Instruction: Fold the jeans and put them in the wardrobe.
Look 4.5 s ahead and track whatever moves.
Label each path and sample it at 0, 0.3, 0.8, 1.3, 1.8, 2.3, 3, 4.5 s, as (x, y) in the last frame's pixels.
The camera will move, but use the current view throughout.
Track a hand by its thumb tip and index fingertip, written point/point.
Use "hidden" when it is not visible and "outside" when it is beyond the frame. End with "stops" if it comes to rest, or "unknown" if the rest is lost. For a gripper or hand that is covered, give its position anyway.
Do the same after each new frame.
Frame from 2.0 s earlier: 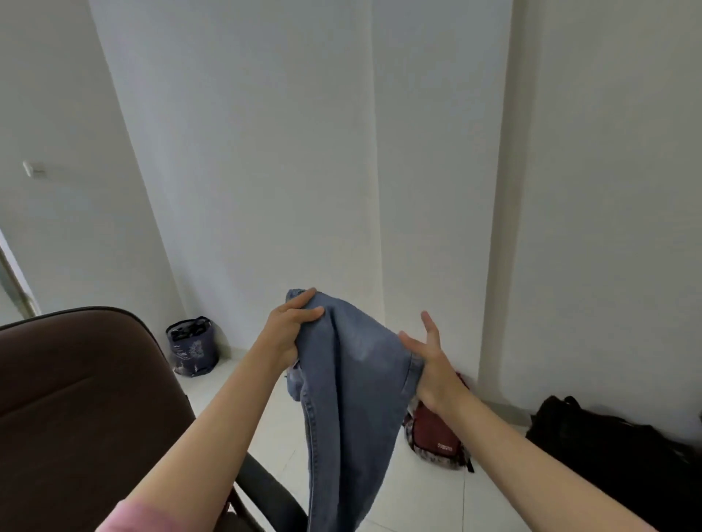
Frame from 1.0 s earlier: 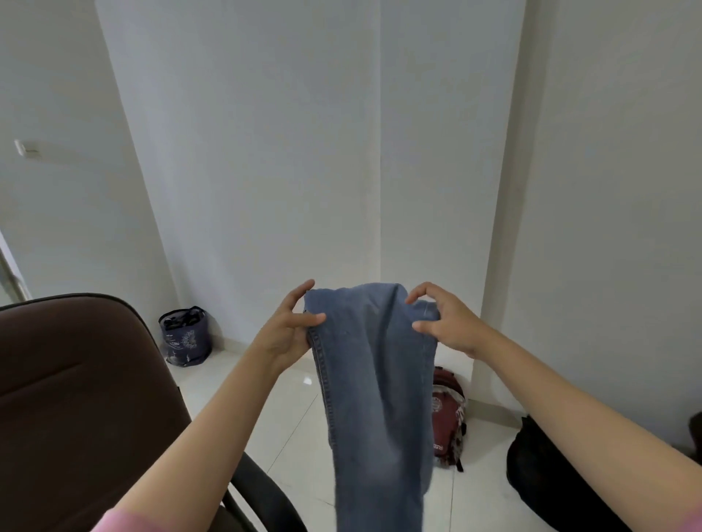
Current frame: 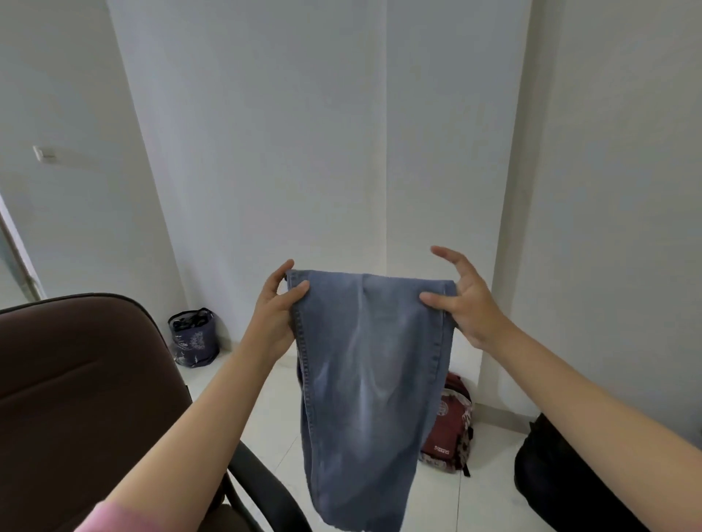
blue jeans: (367, 389) (379, 399) (382, 383) (397, 393) (399, 402) (392, 377) (394, 388) (396, 359)
left hand: (314, 287)/(302, 260) (318, 304)/(307, 264) (319, 277)/(318, 254) (325, 296)/(322, 263) (338, 288)/(341, 269) (329, 270)/(334, 248) (330, 286)/(331, 252) (333, 264)/(338, 244)
right hand: (417, 297)/(426, 249) (420, 302)/(422, 264) (416, 307)/(428, 250) (419, 289)/(423, 264) (455, 281)/(463, 266) (457, 260)/(460, 233) (436, 270)/(440, 229) (448, 258)/(456, 241)

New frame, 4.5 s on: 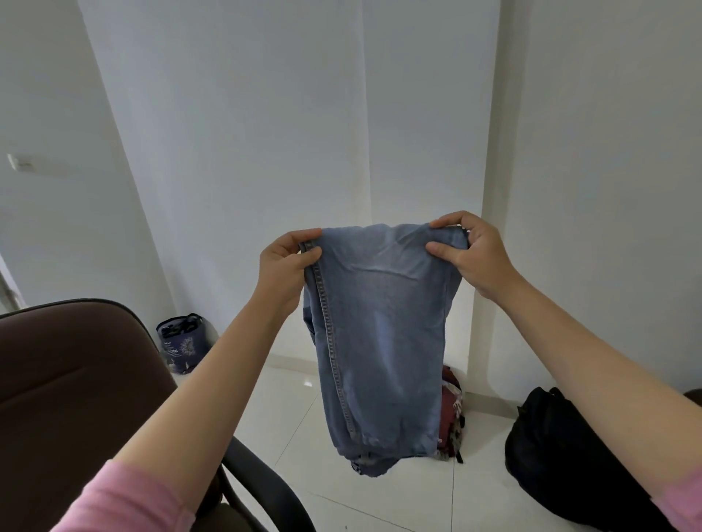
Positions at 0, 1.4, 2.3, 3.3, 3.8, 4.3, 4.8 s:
blue jeans: (382, 342) (382, 304) (426, 298) (398, 304) (370, 305) (380, 353) (391, 361)
left hand: (318, 256)/(323, 237) (288, 220)/(274, 203) (366, 294)/(368, 266) (352, 262)/(353, 225) (335, 246)/(335, 209) (314, 251)/(315, 230) (317, 312)/(304, 293)
right hand: (426, 246)/(433, 229) (406, 185)/(402, 155) (433, 162)/(431, 128) (466, 179)/(476, 164) (400, 323)/(460, 263) (407, 283)/(398, 272) (409, 270)/(405, 257)

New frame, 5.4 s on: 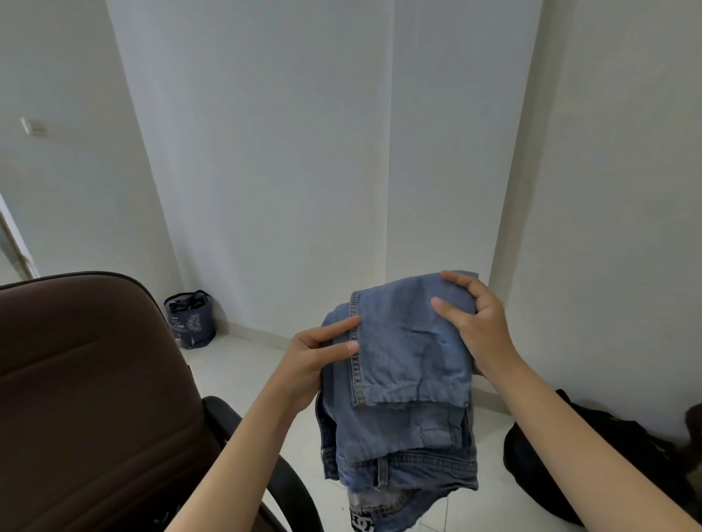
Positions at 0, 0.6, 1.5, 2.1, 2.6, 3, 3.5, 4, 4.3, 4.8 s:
blue jeans: (400, 393) (392, 384) (363, 374) (370, 453) outside hidden hidden hidden hidden hidden
left hand: (357, 350)/(363, 322) (342, 328)/(335, 306) (320, 336)/(315, 295) (328, 355)/(320, 312) (359, 468)/(365, 423) unknown
right hand: (431, 300)/(439, 276) (425, 331)/(443, 281) (417, 341)/(429, 304) (444, 397)/(466, 351) outside unknown

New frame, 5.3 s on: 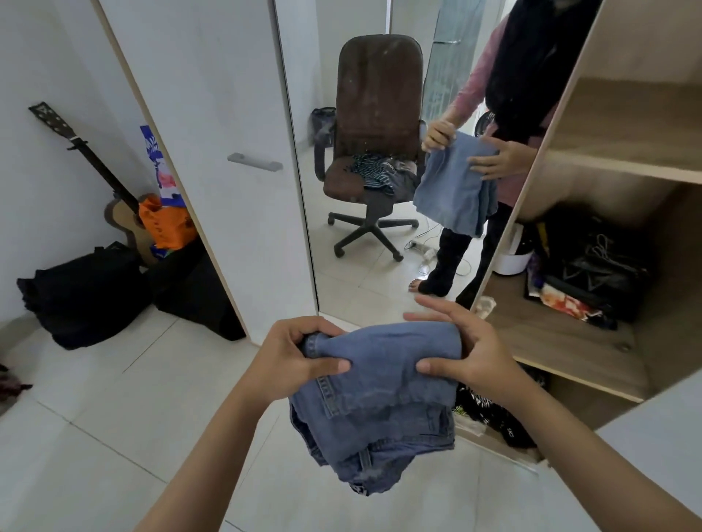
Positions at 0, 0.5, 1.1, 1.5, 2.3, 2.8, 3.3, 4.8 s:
blue jeans: (375, 400) (406, 423) (396, 422) (393, 369) (431, 347) (485, 338) (572, 327) outside
left hand: (349, 363)/(344, 344) (355, 367)/(347, 346) (378, 399)/(367, 379) (383, 390)/(369, 356) (396, 385)/(367, 350) (411, 348)/(388, 307) (498, 339)/(498, 288) (701, 7)/outside
right hand: (416, 368)/(415, 298) (422, 377)/(422, 355) (418, 432)/(414, 407) (426, 408)/(427, 364) (447, 367)/(464, 329) (550, 373)/(527, 320) (659, 373)/(631, 321) outside

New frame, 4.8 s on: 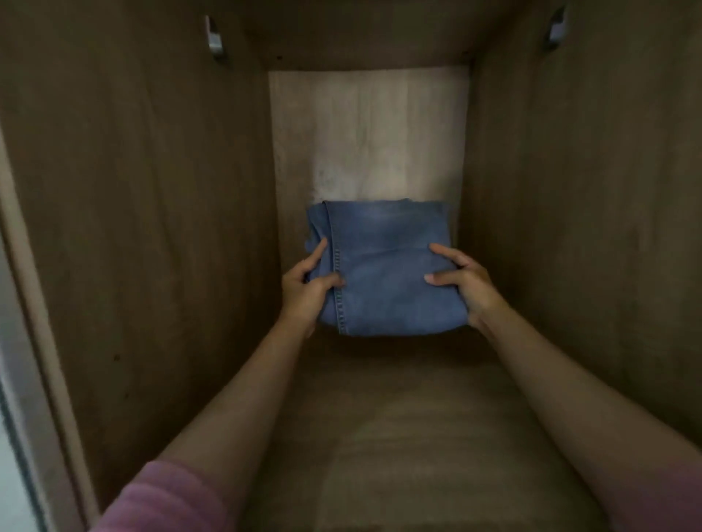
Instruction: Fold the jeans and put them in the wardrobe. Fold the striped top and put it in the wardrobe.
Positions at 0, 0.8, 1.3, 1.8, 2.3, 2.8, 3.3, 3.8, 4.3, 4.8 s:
blue jeans: (384, 269) (372, 320) (370, 330) (370, 330) hidden hidden hidden hidden hidden hidden
left hand: (343, 279)/(325, 241) (359, 341)/(349, 318) (320, 380)/(315, 366) unknown
right hand: (422, 281)/(427, 248) (390, 338)/(398, 318) (370, 378)/(387, 349) unknown

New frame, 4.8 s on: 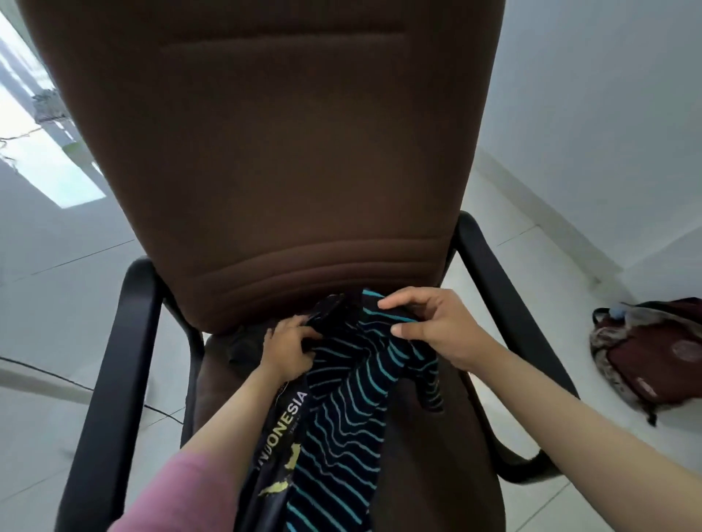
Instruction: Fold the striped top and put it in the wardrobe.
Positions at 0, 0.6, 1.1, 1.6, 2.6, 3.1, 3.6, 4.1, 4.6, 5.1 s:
black top with teal stripes: (349, 411) (423, 424) outside hidden hidden hidden hidden hidden hidden hidden
left hand: (314, 353)/(323, 340) (317, 303)/(325, 293) unknown
right hand: (392, 330)/(381, 308) (656, 271)/(687, 244) unknown

